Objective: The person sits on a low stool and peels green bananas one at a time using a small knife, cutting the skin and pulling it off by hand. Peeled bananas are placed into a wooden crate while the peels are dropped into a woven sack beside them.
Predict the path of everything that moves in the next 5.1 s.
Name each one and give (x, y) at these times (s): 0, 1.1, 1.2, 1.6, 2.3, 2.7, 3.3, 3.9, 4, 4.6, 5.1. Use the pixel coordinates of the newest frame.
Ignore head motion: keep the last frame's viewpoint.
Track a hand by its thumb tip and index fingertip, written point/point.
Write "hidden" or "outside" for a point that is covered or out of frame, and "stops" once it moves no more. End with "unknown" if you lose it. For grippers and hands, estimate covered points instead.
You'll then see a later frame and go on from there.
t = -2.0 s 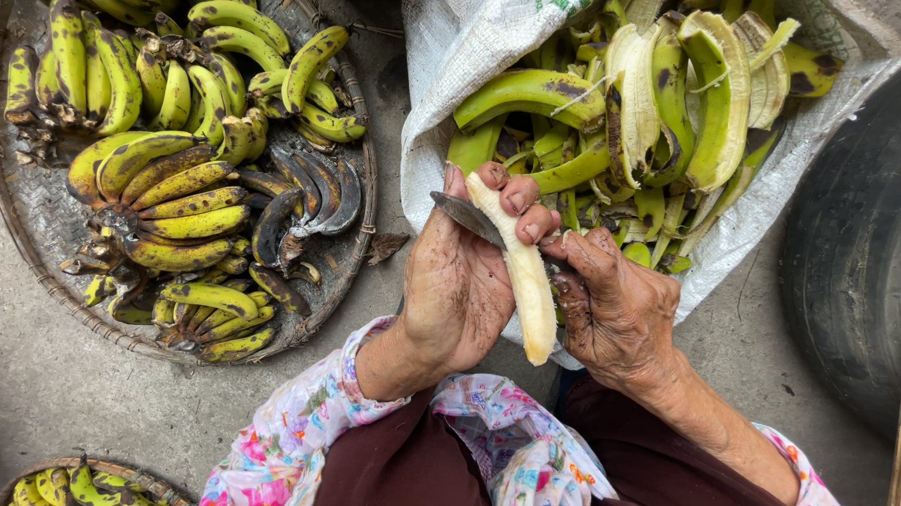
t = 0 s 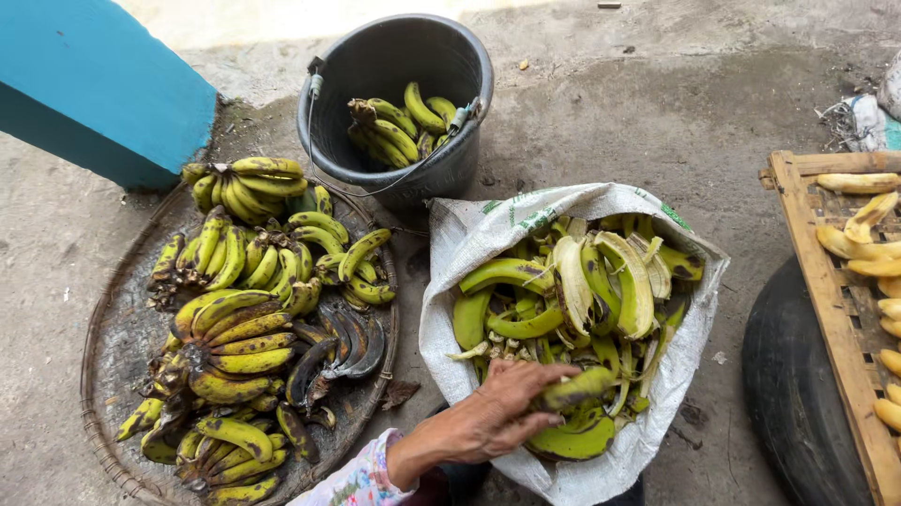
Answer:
small dark-bladed knife: hidden (514, 365) (513, 357) (542, 362) (609, 361) (569, 369) (519, 379) (592, 400) (598, 333) (532, 352) (619, 334)
small banana: (577, 387) (511, 372) (504, 377) (514, 405) (423, 318) (432, 317) (432, 321) (433, 302) (448, 315) (504, 363) (503, 381)
thin strip of banana peel: hidden hidden hidden hidden (567, 355) (523, 372) stops
left hand: (555, 426)/(575, 375) (510, 383)/(519, 351) (512, 383)/(514, 350) (540, 453)/(523, 387) (428, 316)/(423, 295) (432, 322)/(426, 302) (428, 327)/(418, 302) (397, 311)/(419, 302) (416, 316)/(439, 309) (485, 355)/(498, 349) (518, 412)/(503, 347)
right hand: outside/(876, 381) (549, 399)/(562, 341) (547, 394)/(560, 341) (577, 405)/(557, 375) (606, 392)/(614, 339) (563, 417)/(543, 377) (568, 437)/(544, 390) (566, 400)/(560, 382) (572, 388)/(561, 368) (550, 394)/(554, 369) (570, 396)/(573, 378)

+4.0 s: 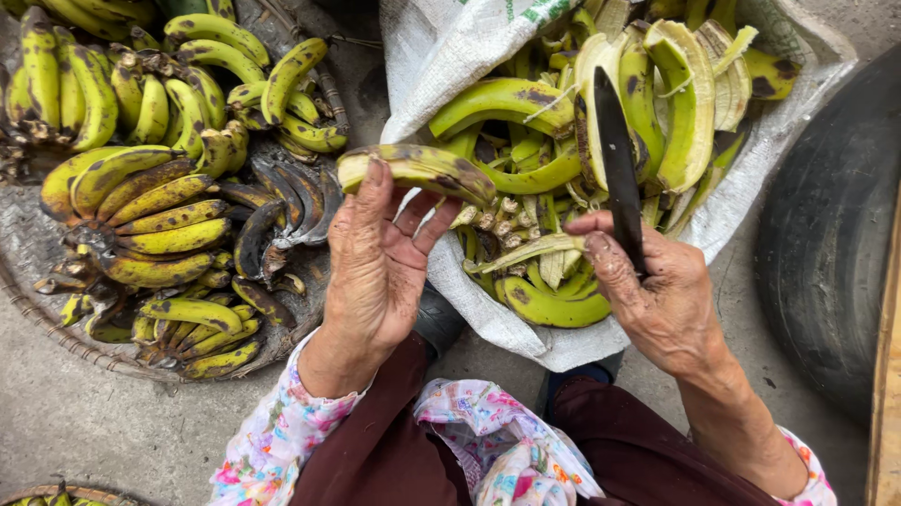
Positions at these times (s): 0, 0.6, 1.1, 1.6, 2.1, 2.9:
small dark-bladed knife: (619, 176) (533, 208) (649, 177) (620, 175) (663, 163) (493, 289)
small banana: (418, 167) (496, 224) (496, 246) (516, 253) (466, 240) (428, 210)
spotted green banana peel: hidden hidden hidden (552, 277) (624, 154) (607, 174)
left hand: (371, 173)/(404, 158) (471, 216)/(488, 204) (515, 283)/(495, 204) (522, 292)/(527, 205) (434, 186)/(467, 153) (352, 153)/(395, 140)
right hand: (580, 247)/(565, 222) (553, 257)/(561, 228) (577, 258)/(580, 234) (563, 282)/(556, 255) (614, 233)/(667, 165) (564, 320)/(539, 288)

